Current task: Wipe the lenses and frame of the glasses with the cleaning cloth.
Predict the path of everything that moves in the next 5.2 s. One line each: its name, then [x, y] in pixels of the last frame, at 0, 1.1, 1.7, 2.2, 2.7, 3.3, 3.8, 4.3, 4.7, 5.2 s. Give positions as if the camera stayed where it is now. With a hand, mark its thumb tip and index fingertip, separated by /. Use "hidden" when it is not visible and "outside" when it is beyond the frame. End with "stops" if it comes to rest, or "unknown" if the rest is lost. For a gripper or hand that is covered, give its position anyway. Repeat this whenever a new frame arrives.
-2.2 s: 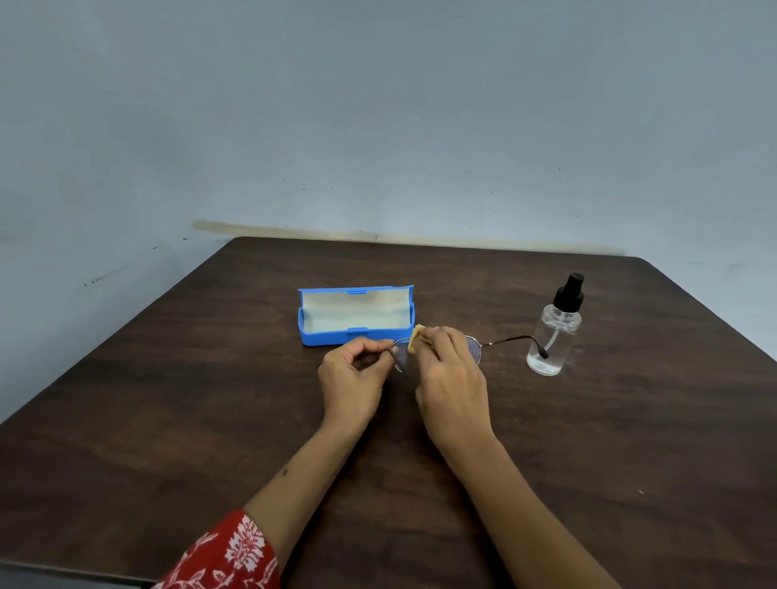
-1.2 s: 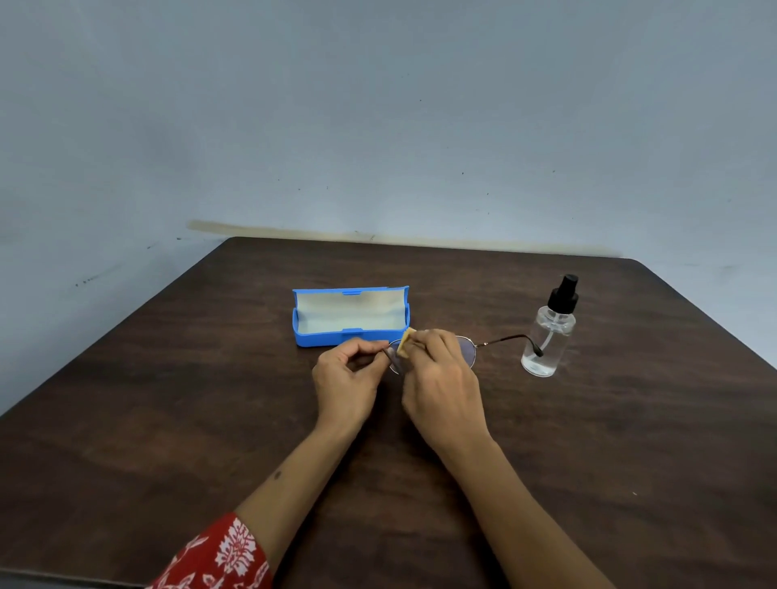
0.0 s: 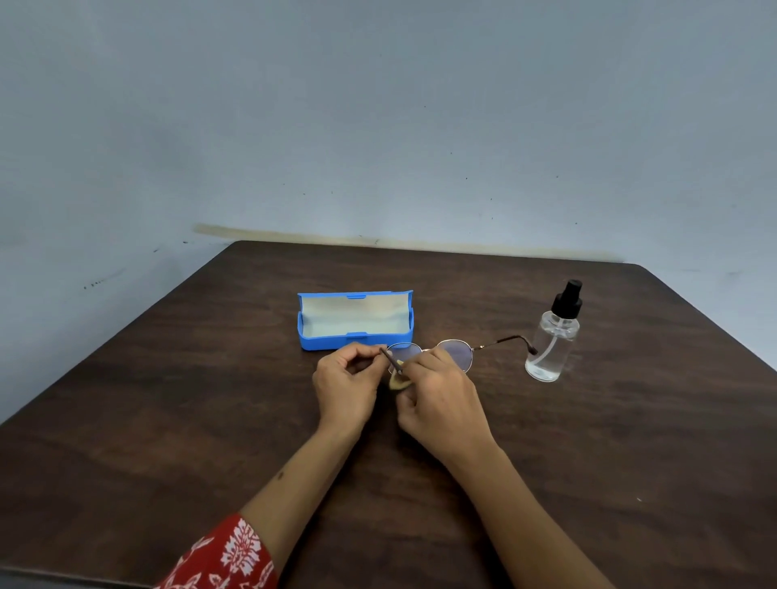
yellow cleaning cloth: [399, 380] [408, 348] [404, 351] [401, 348] [406, 343] [405, 348] [403, 356] [401, 357] stops
right hand: [412, 403]/[408, 394] [414, 383]/[410, 365] [410, 385]/[406, 368] [407, 379]/[405, 361] [413, 374]/[413, 358] [410, 362]/[407, 361] [412, 389]/[409, 375] [411, 391]/[407, 379] [405, 389]/[402, 380] [405, 390]/[401, 378]

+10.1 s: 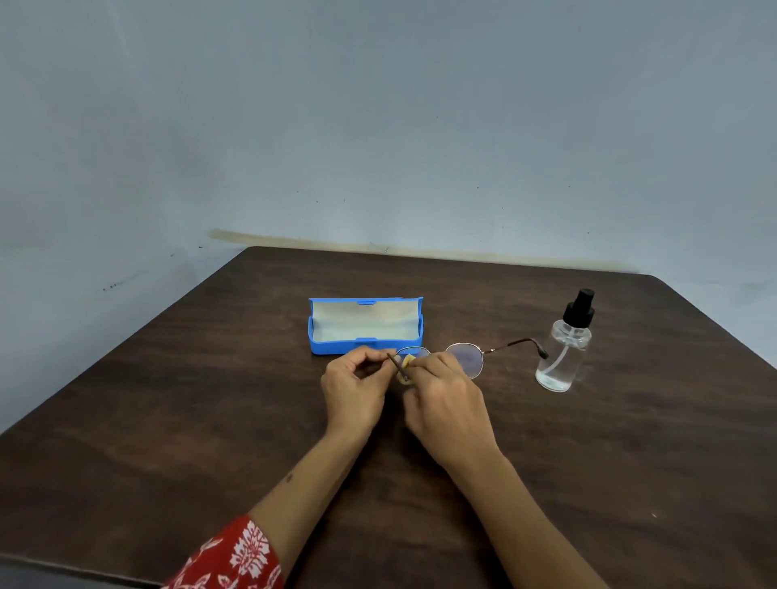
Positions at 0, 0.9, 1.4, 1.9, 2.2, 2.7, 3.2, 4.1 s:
yellow cleaning cloth: [406, 366] [460, 353] [464, 352] [451, 356] [463, 355] [454, 351] [452, 357] [457, 359]
right hand: [417, 402]/[412, 390] [465, 372]/[458, 363] [467, 371]/[460, 362] [457, 374]/[450, 361] [466, 371]/[460, 365] [459, 371]/[454, 363] [457, 376]/[453, 371] [462, 370]/[455, 358]

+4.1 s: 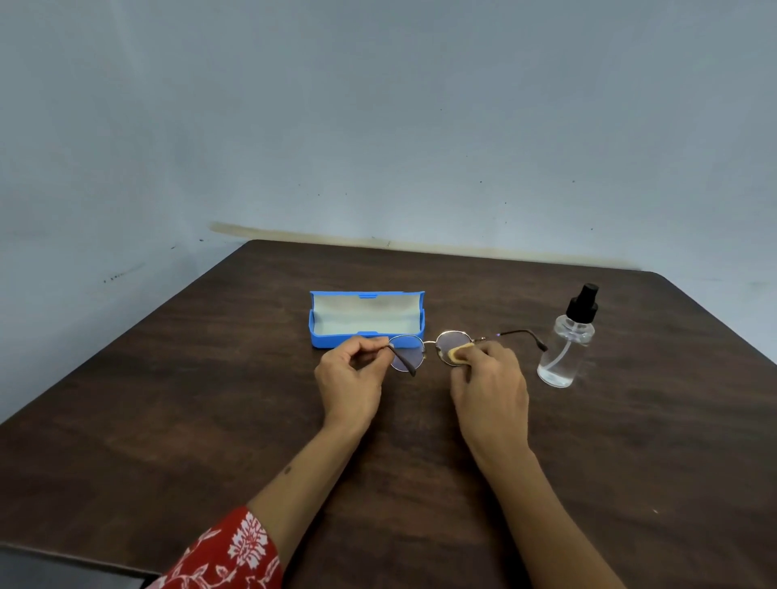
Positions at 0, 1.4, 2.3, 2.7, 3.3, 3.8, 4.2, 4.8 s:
yellow cleaning cloth: [459, 353] [450, 352] [459, 346] [442, 342] [460, 344] [450, 342] [452, 349] [459, 348]
right hand: [464, 365]/[457, 353] [454, 368]/[450, 358] [464, 359]/[455, 344] [452, 354]/[442, 337] [464, 356]/[457, 344] [459, 359]/[450, 342] [457, 363]/[451, 349] [461, 362]/[455, 350]

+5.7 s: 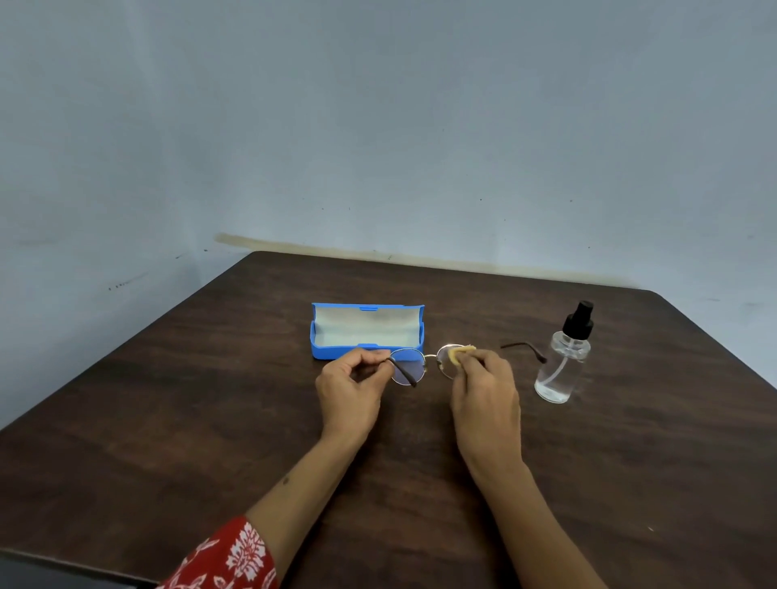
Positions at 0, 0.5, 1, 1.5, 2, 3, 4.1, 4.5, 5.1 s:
metal-framed glasses: [431, 359] [423, 355] [434, 377] [422, 367] [451, 336] [434, 316] stops
yellow cleaning cloth: [460, 355] [485, 365] [473, 355] [460, 352] [480, 353] [404, 322] [410, 321] [404, 324] [419, 314]
left hand: [390, 363]/[391, 359] [381, 360]/[381, 354] [394, 359]/[390, 351] [377, 348]/[373, 341] [404, 318]/[407, 316] [388, 319]/[392, 320] [392, 324]/[397, 328] [389, 321]/[394, 326] [392, 317]/[394, 326]
right hand: [465, 373]/[457, 357] [491, 383]/[477, 373] [472, 354]/[471, 352] [468, 348]/[463, 349] [507, 350]/[489, 348] [410, 335]/[401, 334] [414, 337]/[406, 329] [408, 341]/[402, 332] [426, 339]/[419, 322]

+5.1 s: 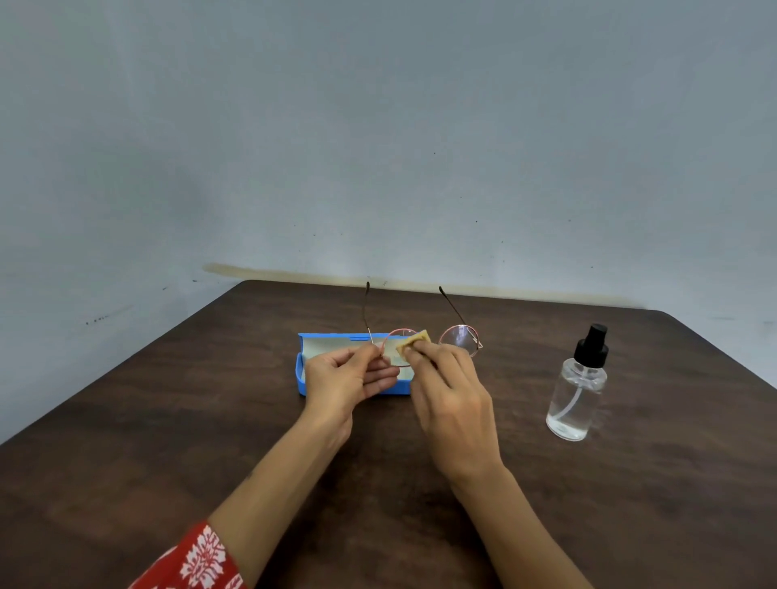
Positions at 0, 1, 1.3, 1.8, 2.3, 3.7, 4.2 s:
yellow cleaning cloth: [413, 342] [402, 343] [412, 334] [400, 345] [399, 350] [413, 340] [419, 339]

